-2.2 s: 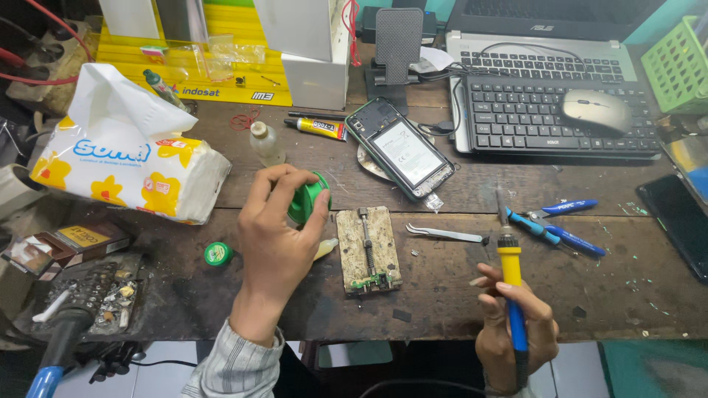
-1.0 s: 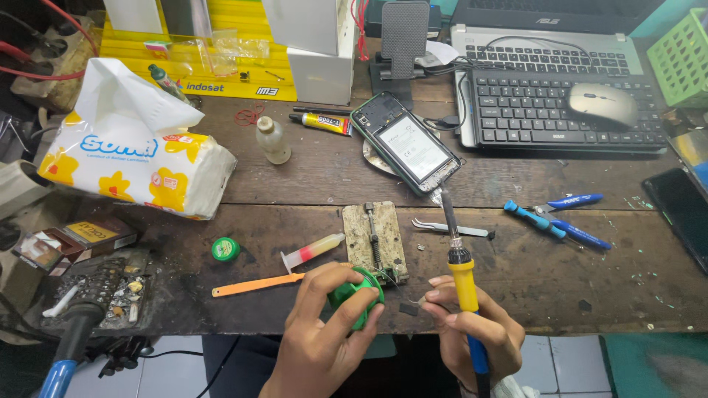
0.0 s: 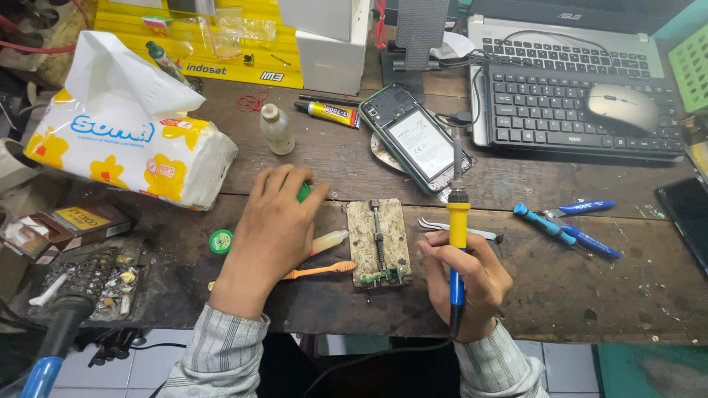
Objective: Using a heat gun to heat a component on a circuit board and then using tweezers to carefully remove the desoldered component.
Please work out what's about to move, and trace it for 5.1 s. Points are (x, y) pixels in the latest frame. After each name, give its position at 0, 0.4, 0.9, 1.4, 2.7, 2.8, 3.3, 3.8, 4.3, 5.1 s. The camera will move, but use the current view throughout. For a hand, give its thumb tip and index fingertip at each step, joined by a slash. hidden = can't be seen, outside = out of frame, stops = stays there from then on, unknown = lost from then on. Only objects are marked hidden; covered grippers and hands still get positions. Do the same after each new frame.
green solder wire spool: (299, 195) (294, 193) (281, 196) (284, 190) (295, 207) stops
yellow and blue soldering iron: (458, 230) (486, 233) (496, 239) (491, 238) (407, 254) (416, 245) (428, 238) (427, 240) (430, 237) (471, 246)
flux syringe with red stopper: (321, 244) (321, 244) (321, 244) (321, 244) (321, 244) (321, 244) (294, 242) (258, 198) stops
orange toothbrush: (293, 274) (293, 274) (293, 274) (293, 274) (293, 274) (293, 274) (293, 274) (293, 274) (279, 269) (263, 262)
left hand: (303, 216)/(322, 192) (349, 227)/(357, 226) (341, 209)/(352, 210) (327, 198)/(335, 197) (372, 225)/(366, 214) (370, 240)/(366, 201) (276, 255)/(280, 237) (261, 221)/(236, 205) (281, 277)/(271, 274) (360, 256)/(361, 255)
right hand: (423, 242)/(433, 249) (470, 262)/(464, 251) (481, 265)/(474, 257) (478, 260)/(469, 256) (381, 268)/(387, 277) (389, 260)/(395, 268) (400, 253)/(404, 258) (399, 256)/(404, 260) (401, 255)/(406, 257) (456, 274)/(455, 263)

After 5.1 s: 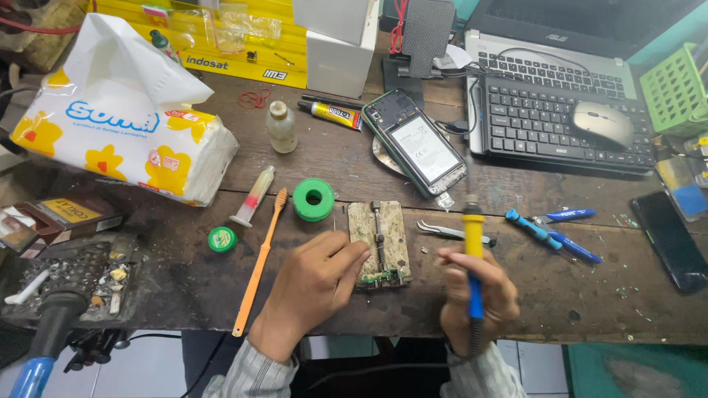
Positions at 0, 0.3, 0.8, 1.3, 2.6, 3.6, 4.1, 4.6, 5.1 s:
yellow and blue soldering iron: (473, 245) (547, 308) (460, 328) (438, 355) (432, 347) (436, 349) (430, 346) stops
left hand: (363, 254)/(365, 252) (360, 279)/(359, 278) (366, 292)/(359, 295) stops
right hand: (458, 273)/(457, 262) (545, 326)/(558, 310) (465, 345)/(479, 332) (441, 370)/(448, 353) (434, 365)/(445, 346) (443, 368)/(449, 351) (438, 364)/(443, 351) stops

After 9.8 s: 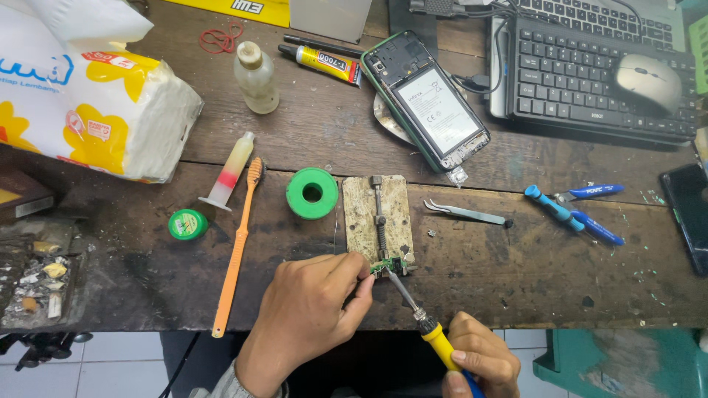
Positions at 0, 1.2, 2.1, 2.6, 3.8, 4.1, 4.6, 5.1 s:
yellow and blue soldering iron: (441, 347) (440, 347) (436, 350) (470, 343) (430, 352) stops
right hand: (452, 370)/(458, 354) (445, 370)/(455, 354) (440, 370)/(446, 355) (480, 380)/(473, 341) (427, 356)/(432, 349) stops

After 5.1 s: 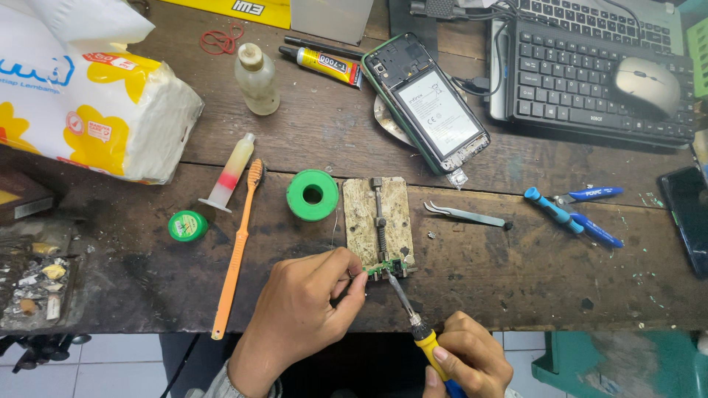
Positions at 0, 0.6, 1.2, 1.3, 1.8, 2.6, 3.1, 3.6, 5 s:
yellow and blue soldering iron: (433, 353) (430, 353) (477, 334) (488, 315) (492, 291) stops
right hand: (429, 357)/(436, 347) (429, 357)/(435, 347) (485, 356)/(479, 333) (498, 336)/(485, 313) (506, 310)/(488, 291) (501, 310)/(484, 292) stops

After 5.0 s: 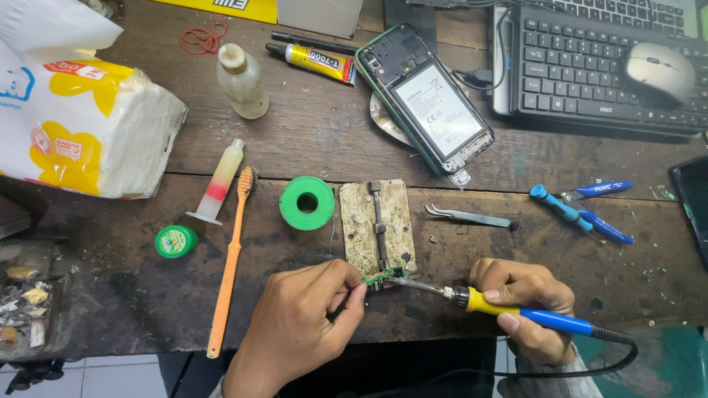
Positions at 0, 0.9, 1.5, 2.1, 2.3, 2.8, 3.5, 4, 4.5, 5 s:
yellow and blue soldering iron: (494, 304) (493, 303) (491, 303) (490, 301) (489, 302) (489, 300) (490, 301) (492, 301) (492, 301) (520, 286)
right hand: (507, 321)/(488, 303) (506, 320)/(487, 302) (505, 320)/(486, 303) (503, 320)/(485, 301) (501, 317)/(484, 301) (501, 316)/(486, 300) (502, 317)/(485, 300) (503, 315)/(487, 300) (504, 314)/(488, 299) (534, 308)/(512, 275)

